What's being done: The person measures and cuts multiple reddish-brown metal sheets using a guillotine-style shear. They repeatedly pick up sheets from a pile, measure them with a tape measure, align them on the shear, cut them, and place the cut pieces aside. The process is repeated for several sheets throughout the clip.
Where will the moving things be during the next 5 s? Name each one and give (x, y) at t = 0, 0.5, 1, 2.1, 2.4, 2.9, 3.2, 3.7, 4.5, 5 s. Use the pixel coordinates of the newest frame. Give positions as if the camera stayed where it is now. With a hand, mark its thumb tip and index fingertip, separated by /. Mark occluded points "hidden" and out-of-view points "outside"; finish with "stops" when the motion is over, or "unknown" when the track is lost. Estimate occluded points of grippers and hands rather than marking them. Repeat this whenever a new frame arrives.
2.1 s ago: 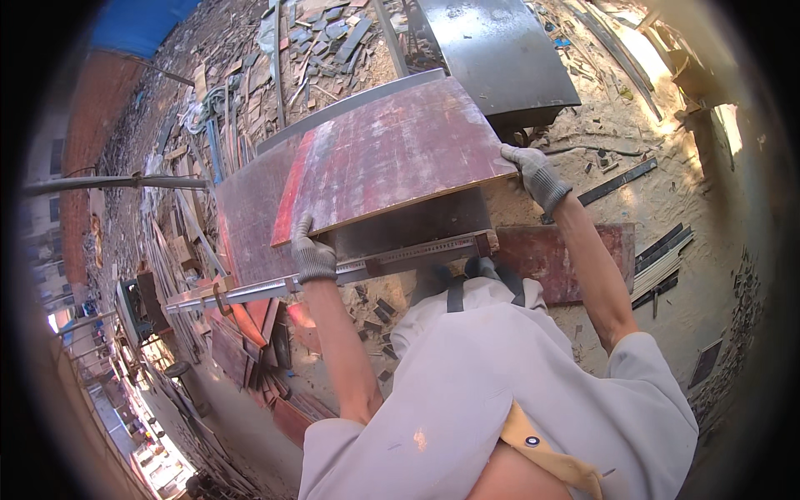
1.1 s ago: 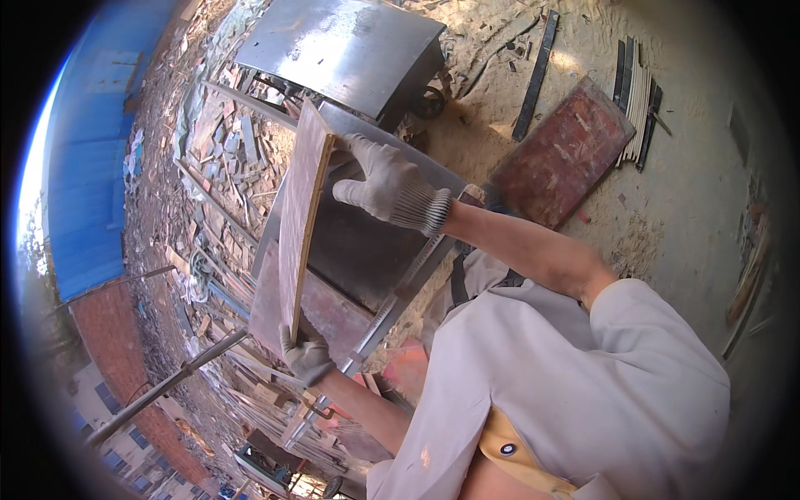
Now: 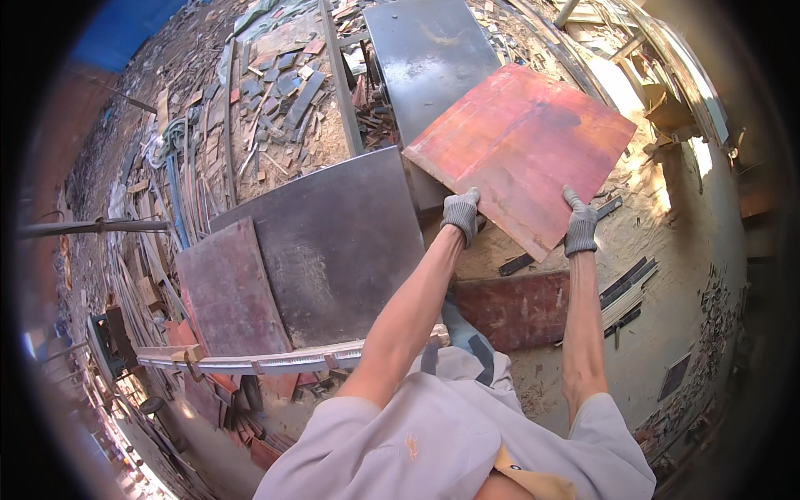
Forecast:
reddish-brown sheet with orange underside: (519, 152) (501, 115) (498, 106) (535, 117) (376, 243) (355, 257) (371, 237) stops
maroon sheet with red edge stripe: (231, 294) (231, 294) (231, 294) (231, 294) (231, 294) (231, 294) (232, 314) (319, 289) (516, 211) (514, 126)
left hand: (475, 189)/(476, 193) (463, 157)/(463, 154) (463, 158)/(457, 149) (451, 224)/(458, 225) (293, 338)/(300, 334) (256, 406)/(263, 399) (244, 406)/(256, 396) (201, 366)/(199, 351) (453, 291)/(412, 275) (466, 160)/(467, 160)
right hand: (566, 184)/(565, 203) (551, 131)/(554, 142) (545, 119)/(555, 133) (534, 233)/(544, 229) (414, 325)/(398, 316) (299, 346)/(302, 327) (228, 353)/(238, 353) (373, 333)/(362, 320) (557, 252)/(555, 250) (549, 171)/(556, 173)

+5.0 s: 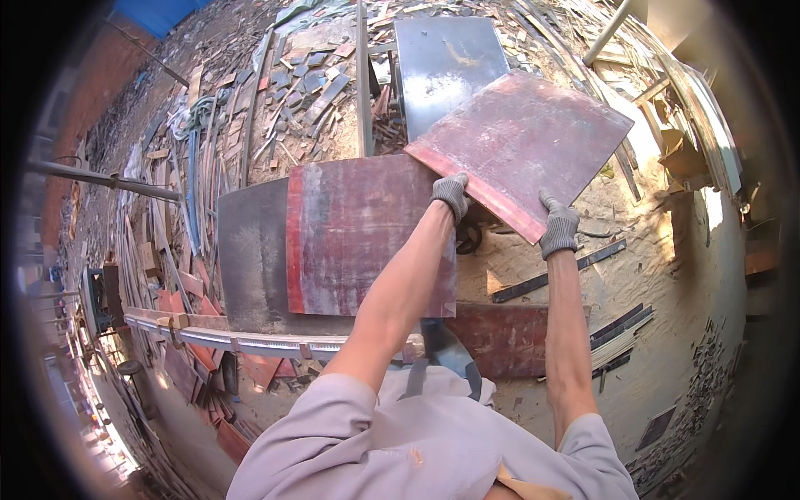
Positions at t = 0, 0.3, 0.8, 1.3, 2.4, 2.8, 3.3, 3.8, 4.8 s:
reddish-brown sheet with orange underside: (369, 235) (369, 235) (369, 235) (369, 235) (369, 235) (379, 235) (421, 290) (532, 478) outside
maroon sheet with red edge stripe: (519, 147) (513, 130) (507, 122) (509, 117) (453, 234) (383, 219) (410, 242) (526, 433) outside
left hand: (465, 171)/(466, 172) (457, 151)/(460, 154) (461, 147)/(462, 150) (453, 148)/(450, 149) (371, 250)/(371, 245) (302, 250)/(284, 238) (332, 248)/(336, 253) (555, 433)/(544, 416) outside/(684, 493)
right hand: (541, 189)/(549, 192) (537, 162)/(547, 166) (534, 153)/(546, 159) (525, 149)/(538, 152) (559, 275)/(559, 273) (457, 261)/(464, 263) (461, 364)/(467, 371) outside outside

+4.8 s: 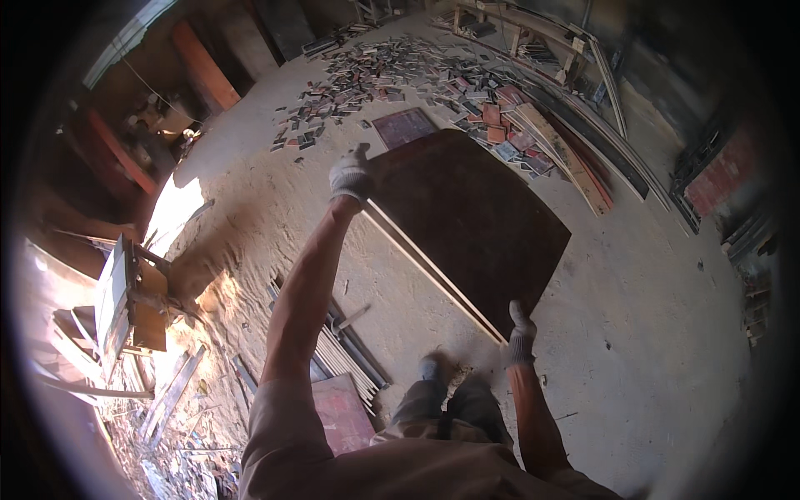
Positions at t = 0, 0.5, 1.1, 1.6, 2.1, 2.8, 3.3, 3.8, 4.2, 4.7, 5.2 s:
maroon sheet with red edge stripe: (465, 227) (417, 134) (417, 134) hidden hidden hidden hidden hidden hidden hidden hidden
left hand: (384, 165)/(363, 156) (390, 408)/(393, 413) (597, 409)/(594, 407) (663, 389)/(660, 385) (669, 423)/(669, 420) (673, 494)/(672, 494) outside outside outside outside outside
right hand: (513, 302)/(510, 298) (467, 240)/(467, 244) (485, 286)/(489, 287) (574, 396)/(576, 389) (583, 495)/(582, 490) outside outside outside outside outside outside

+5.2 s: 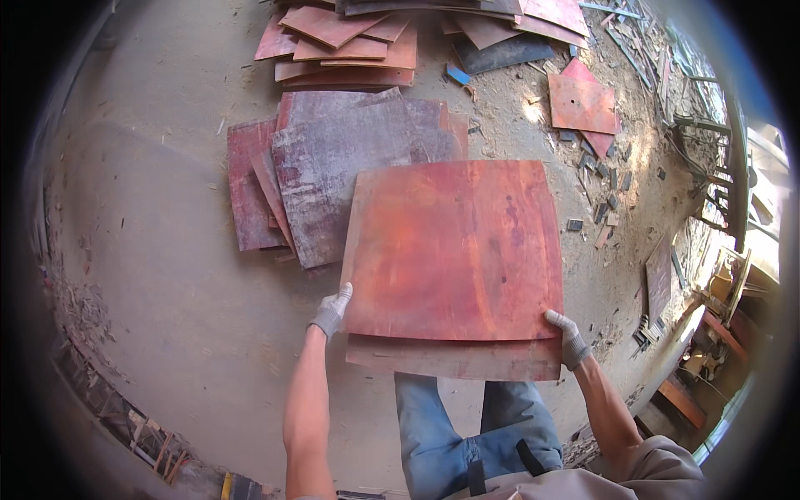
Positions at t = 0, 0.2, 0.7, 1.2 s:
pair of red-orange sheets: (452, 254) (459, 265) (453, 308) (453, 314)
left hand: (349, 284)/(345, 298) (354, 311)/(347, 315) (349, 359)/(353, 362) (358, 360)/(350, 368)
right hand: (550, 319)/(537, 317) (562, 306)/(553, 295) (550, 301)/(553, 283) (549, 307)/(544, 315)

